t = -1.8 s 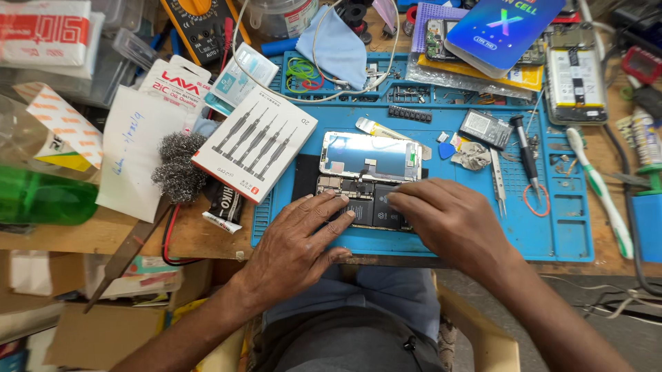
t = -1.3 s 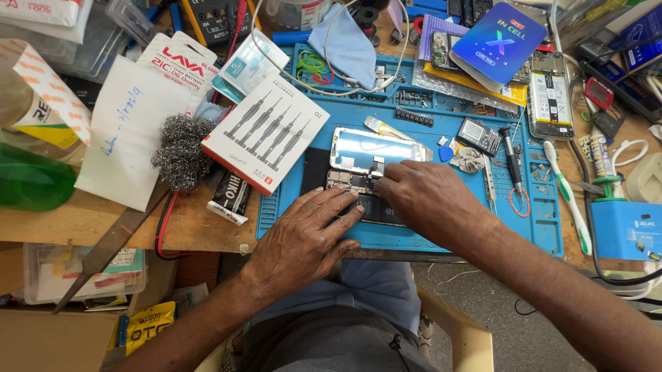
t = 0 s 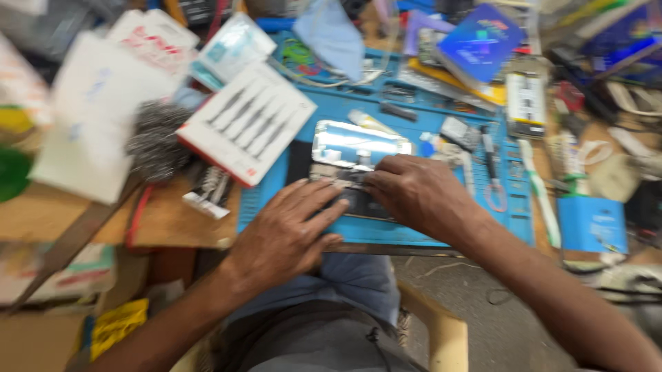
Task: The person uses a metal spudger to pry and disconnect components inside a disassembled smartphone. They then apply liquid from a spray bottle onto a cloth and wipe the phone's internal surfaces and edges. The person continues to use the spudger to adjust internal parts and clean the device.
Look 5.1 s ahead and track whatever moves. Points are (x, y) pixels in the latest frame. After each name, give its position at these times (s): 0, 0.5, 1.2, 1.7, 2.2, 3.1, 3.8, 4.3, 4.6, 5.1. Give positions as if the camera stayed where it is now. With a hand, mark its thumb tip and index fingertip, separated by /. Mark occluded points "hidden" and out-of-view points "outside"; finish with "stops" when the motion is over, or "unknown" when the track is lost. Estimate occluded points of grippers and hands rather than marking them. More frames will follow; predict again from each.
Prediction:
metal tweezers: (469, 178) (469, 178) (489, 207) (426, 240) (387, 192) (367, 190) (371, 188) (355, 205) (374, 191) (414, 212)
left hand: (338, 240)/(343, 203) (298, 230)/(306, 192) (301, 228)/(304, 196) (358, 269)/(355, 261) (316, 207)/(319, 176) (313, 205)/(318, 178) (313, 204)/(317, 178) (314, 203)/(319, 176) (314, 205)/(318, 178) (324, 176)/(331, 160)
right hand: (374, 193)/(369, 185) (481, 181)/(481, 169) (496, 238)/(502, 209) (380, 270)/(398, 241) (357, 198)/(359, 180) (343, 199)/(348, 179) (351, 200)/(349, 177) (342, 210)/(341, 187) (357, 203)/(364, 175) (382, 203)/(389, 180)

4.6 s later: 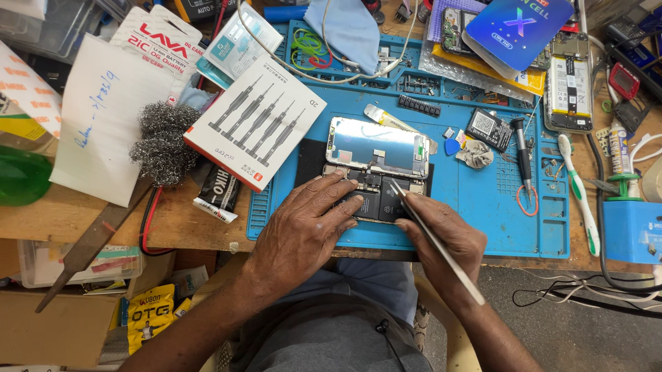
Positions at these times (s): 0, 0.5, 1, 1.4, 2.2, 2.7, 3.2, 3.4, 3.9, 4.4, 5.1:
metal tweezers: (439, 244) (467, 259) (428, 256) (427, 252) (440, 243) (477, 256) (503, 254) (504, 255) (475, 259) (444, 235) (452, 219)
left hand: (354, 228)/(360, 200) (367, 198)/(375, 182) (359, 217)/(361, 195) (358, 217)/(357, 194) (358, 218)/(358, 195) (379, 204)/(380, 184) (394, 196)/(392, 185) (394, 192)/(388, 190) (369, 209)/(368, 183) (353, 218)/(354, 192) (364, 234)/(358, 169)
right hand: (399, 225)/(408, 197) (426, 227)/(436, 203) (393, 229)/(402, 207) (391, 229)/(400, 205) (398, 219)/(410, 195) (442, 224)/(458, 205) (469, 224)/(486, 208) (469, 226)/(484, 209) (435, 232)/(444, 213) (396, 215)/(397, 197) (402, 211)/(400, 193)

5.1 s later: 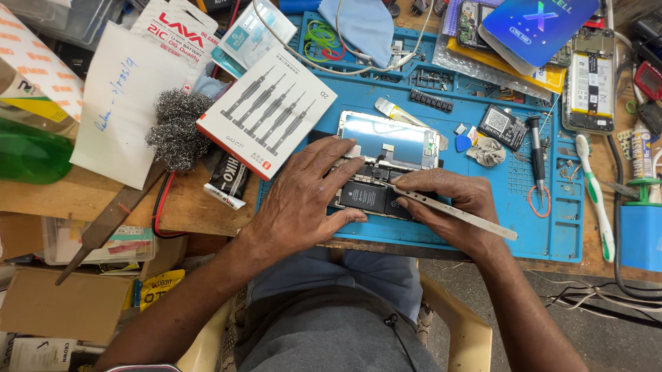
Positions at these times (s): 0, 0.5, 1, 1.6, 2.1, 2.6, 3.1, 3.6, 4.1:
metal tweezers: (451, 211) (453, 205) (453, 205) (464, 198) (495, 222) (494, 223) (490, 223) (490, 220) (500, 215)
left hand: (362, 223)/(358, 158) (365, 220)/(356, 164) (363, 220)/(359, 173) (362, 223)/(361, 177) (377, 215)/(378, 185) (382, 215)/(380, 185) (379, 218)/(383, 192) (379, 217)/(383, 190) (369, 218)/(373, 174)
right hand: (402, 202)/(400, 183) (402, 198)/(400, 182) (402, 198)/(400, 182) (414, 193)/(413, 178) (447, 203)/(454, 186) (446, 205)/(452, 189) (442, 206)/(449, 189) (443, 203)/(450, 186) (459, 198)/(471, 180)

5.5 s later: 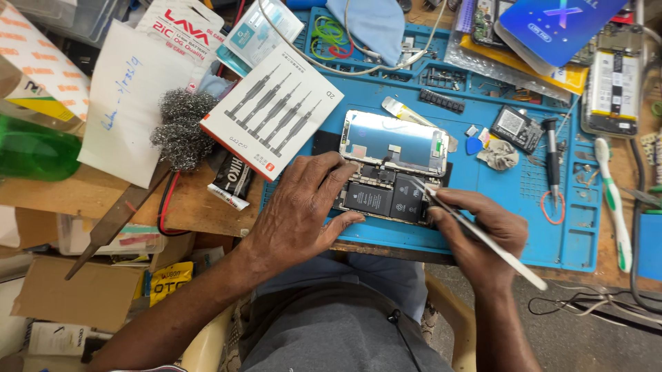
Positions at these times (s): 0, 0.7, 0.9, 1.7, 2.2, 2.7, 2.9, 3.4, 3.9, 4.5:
metal tweezers: (481, 235) (445, 237) (445, 236) (444, 236) (409, 262) (436, 248) (463, 251) (435, 246) (441, 221) (405, 260)
left hand: (360, 221)/(352, 164) (352, 223)/(343, 165) (352, 225)/(342, 166) (352, 224)/(342, 165) (352, 223)/(346, 170) (354, 221)/(347, 172) (351, 198)/(358, 172) (354, 223)/(356, 191) (348, 221)/(350, 191) (348, 223)/(350, 190)
right hand: (435, 209)/(443, 193) (401, 212)/(403, 197) (400, 212)/(401, 199) (399, 209)/(399, 196) (383, 223)/(387, 210) (400, 222)/(413, 199) (423, 220)/(437, 198) (392, 214)/(394, 198) (391, 204)/(393, 188) (376, 222)/(381, 203)

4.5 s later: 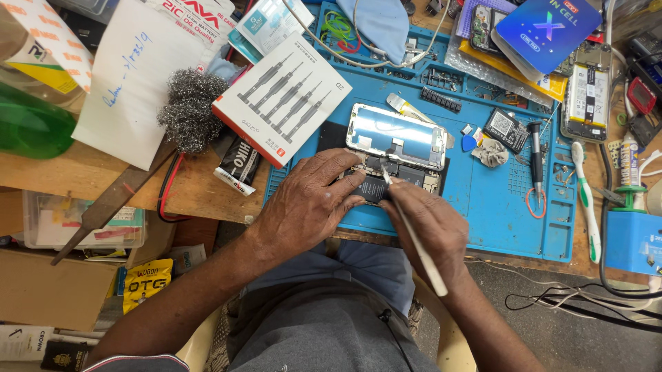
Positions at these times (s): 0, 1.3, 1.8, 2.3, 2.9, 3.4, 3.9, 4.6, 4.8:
metal tweezers: (415, 238) (487, 232) (434, 178) (462, 240) (506, 165) (508, 178) stops
smartphone display panel: (396, 136) (421, 128) (425, 125) (426, 168) (412, 158) (413, 172) (420, 169) (431, 162) (429, 162)
left hand: (359, 205)/(362, 173) (417, 123)/(409, 117) (420, 104)/(411, 100) (401, 161)/(416, 131) (377, 116)/(414, 115) (403, 130)/(424, 125) (393, 132)/(419, 122) (423, 162)/(426, 145) (420, 164)/(420, 148)
right hand: (384, 205)/(392, 185) (467, 198)/(483, 175) (466, 149)/(468, 142) (488, 232)/(486, 237) (504, 208)/(524, 215) (444, 196)/(438, 180) (440, 202)/(439, 179) (444, 199)/(449, 176) (444, 200)/(449, 177)

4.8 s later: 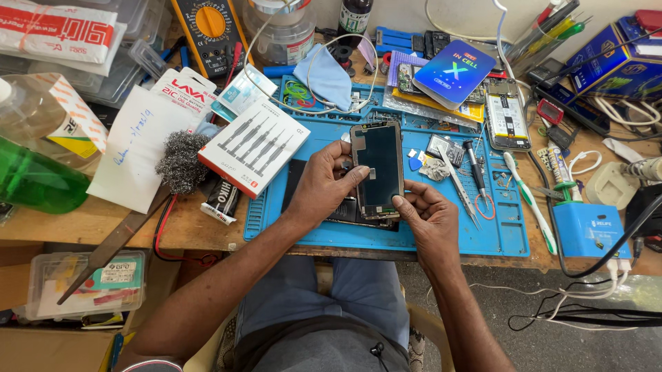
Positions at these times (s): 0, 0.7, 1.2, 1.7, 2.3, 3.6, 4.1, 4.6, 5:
smartphone display panel: (378, 170) (403, 139) (350, 145) (351, 148) (354, 79) (313, 77) stops
opened smartphone body with battery: (355, 211) (355, 211) (355, 211) (355, 211) (355, 211) (352, 191) (352, 189) (349, 184) (349, 184)
left hand: (366, 170)/(366, 159) (360, 213)/(359, 166) (340, 161)/(357, 152) (337, 165)/(346, 150) (306, 208)/(298, 172) (317, 204)/(316, 157) (331, 210)/(341, 176) (330, 209)/(334, 171) (326, 208)/(329, 172)
right hand: (396, 201)/(398, 182) (414, 171)/(418, 154) (353, 207)/(363, 170) (378, 181)/(392, 146) (387, 111)/(381, 100) (370, 218)/(373, 161) (365, 219)/(373, 168) (363, 180)/(354, 168) (366, 177)/(359, 163)

